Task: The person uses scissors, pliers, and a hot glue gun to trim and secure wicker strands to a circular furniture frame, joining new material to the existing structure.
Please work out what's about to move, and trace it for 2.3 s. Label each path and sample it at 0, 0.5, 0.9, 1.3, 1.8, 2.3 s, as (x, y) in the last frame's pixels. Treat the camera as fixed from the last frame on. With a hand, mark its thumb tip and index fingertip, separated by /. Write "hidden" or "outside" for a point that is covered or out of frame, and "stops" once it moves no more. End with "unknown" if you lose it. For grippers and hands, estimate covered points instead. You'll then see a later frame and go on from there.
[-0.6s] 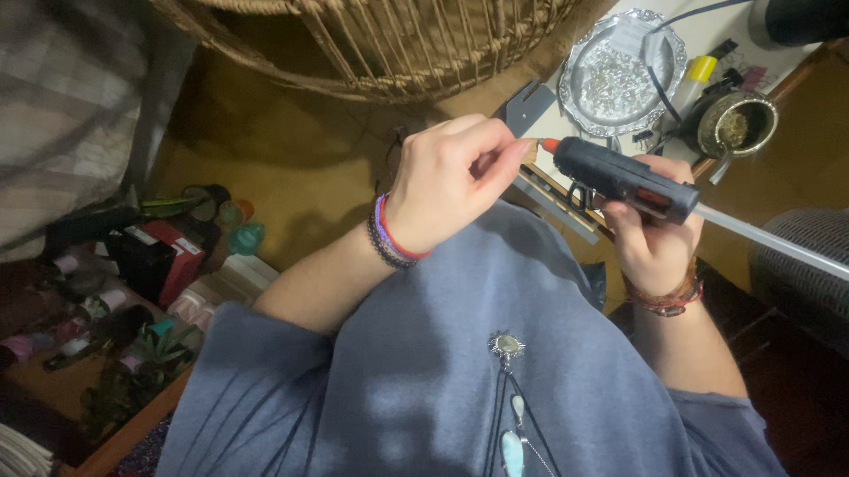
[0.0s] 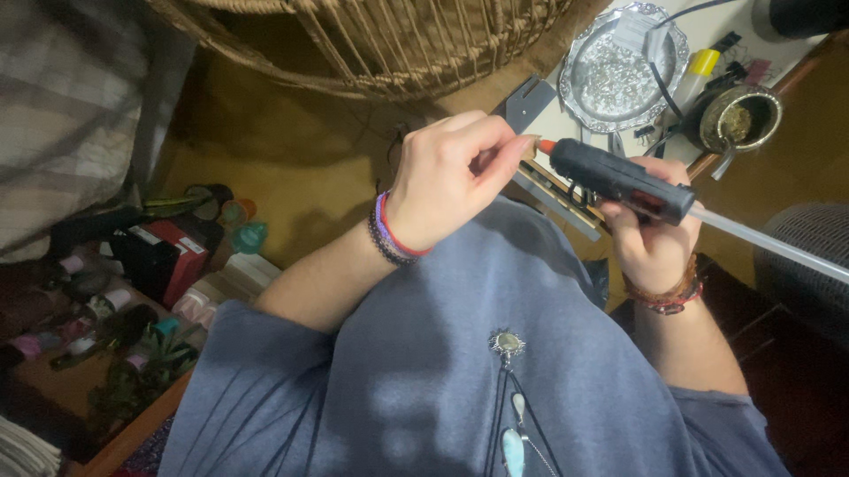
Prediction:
black hot glue gun: (620, 180) (623, 178) (615, 184) (604, 190) (601, 137) (600, 90)
small tan wicker piece: (529, 146) (534, 143) (534, 138) (536, 134) (531, 101) (354, 60)
left hand: (522, 140)/(500, 163) (529, 138)/(503, 160) (525, 132)/(508, 154) (531, 122)/(519, 150) (520, 90)/(520, 123) (337, 51)/(356, 68)
right hand: (610, 198)/(630, 169) (614, 198)/(633, 167) (604, 204)/(628, 174) (590, 207)/(618, 173) (592, 157)/(622, 129) (596, 129)/(620, 88)

